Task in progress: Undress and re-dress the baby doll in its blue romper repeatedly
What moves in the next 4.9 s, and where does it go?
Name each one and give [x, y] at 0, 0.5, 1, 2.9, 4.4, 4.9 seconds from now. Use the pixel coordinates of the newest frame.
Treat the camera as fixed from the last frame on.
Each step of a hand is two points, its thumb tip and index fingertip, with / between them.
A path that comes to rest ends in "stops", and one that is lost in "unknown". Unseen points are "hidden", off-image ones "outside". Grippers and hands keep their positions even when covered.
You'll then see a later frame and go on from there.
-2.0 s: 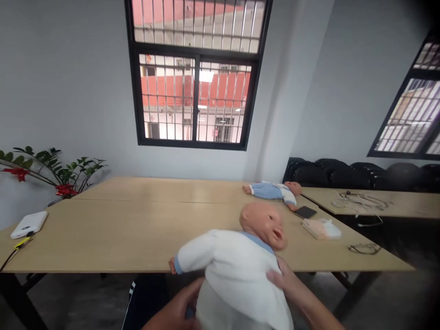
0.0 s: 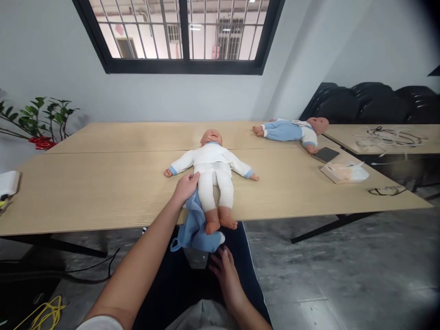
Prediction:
blue romper: [196, 231] [205, 285] [280, 124] [219, 187] [224, 176] [223, 174]
left hand: [199, 172]/[199, 181] [190, 231]/[180, 244] [157, 96]/[149, 94] unknown
right hand: [222, 252]/[218, 247] [236, 286]/[230, 268] [332, 131]/[349, 108] [216, 141]/[213, 142] [218, 168]/[211, 162] [219, 167]/[214, 163]

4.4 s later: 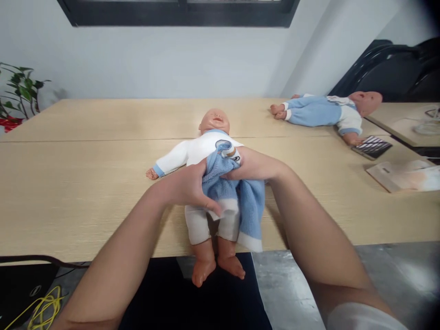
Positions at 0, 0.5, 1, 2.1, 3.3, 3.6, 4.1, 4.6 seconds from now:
baby doll in white top: [206, 154] [206, 154] [206, 154] [214, 165] [219, 152] [219, 151] [219, 157] [221, 158]
blue romper: [232, 190] [231, 184] [236, 204] [227, 247] [218, 243] [215, 245] [201, 238] [201, 234]
left hand: [220, 210]/[221, 161] [205, 185]/[213, 168] [207, 213]/[210, 177] [200, 262]/[204, 227] [177, 249]/[178, 258] [166, 251]/[173, 254] [151, 233]/[129, 238] [146, 237]/[142, 242]
right hand: [222, 176]/[211, 165] [223, 174]/[216, 165] [231, 206]/[224, 197] [211, 204]/[187, 213] [204, 184]/[189, 180] [200, 184]/[191, 181] [198, 200]/[188, 193] [197, 200]/[187, 190]

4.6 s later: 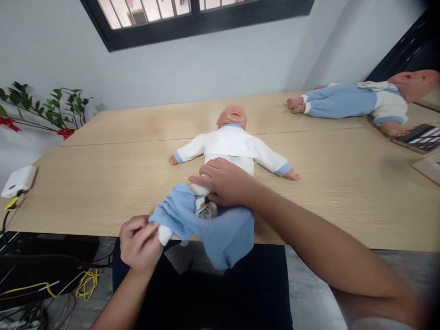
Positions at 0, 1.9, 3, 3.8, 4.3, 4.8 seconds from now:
baby doll in white top: [230, 154] [228, 147] [224, 136] stops
blue romper: [208, 223] [222, 213] [226, 193] [233, 186] [217, 178] [220, 176]
left hand: [161, 221]/[157, 223] [176, 212]/[169, 204] [250, 156]/[254, 126] [245, 165]/[251, 149] [232, 158]/[234, 157] [229, 150]/[240, 141]
right hand: [205, 191]/[196, 182] [225, 177]/[223, 175] [258, 141]/[246, 129] [244, 132]/[239, 135] [233, 159]/[235, 162] unknown

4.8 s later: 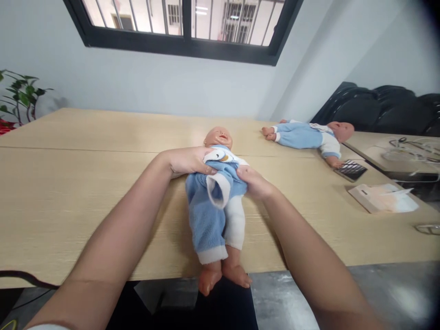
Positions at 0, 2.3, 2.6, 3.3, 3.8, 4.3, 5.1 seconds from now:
baby doll in white top: [219, 158] [221, 180] [220, 179] [224, 172] [224, 174] [224, 173] [225, 168]
blue romper: [212, 202] hidden hidden [241, 243] [247, 235] [248, 233] [244, 196]

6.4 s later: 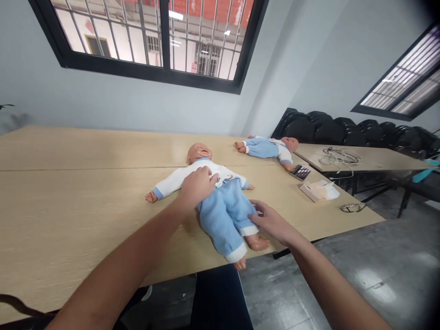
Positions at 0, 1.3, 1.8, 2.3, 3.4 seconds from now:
blue romper: [227, 213] [227, 210] [227, 210] [227, 210] [219, 203]
left hand: [221, 175]/[215, 181] [203, 198]/[201, 197] unknown
right hand: [249, 214]/[244, 202] [233, 236]/[236, 215] [249, 257]/[254, 249] [242, 248]/[241, 237] [271, 245]/[258, 263]

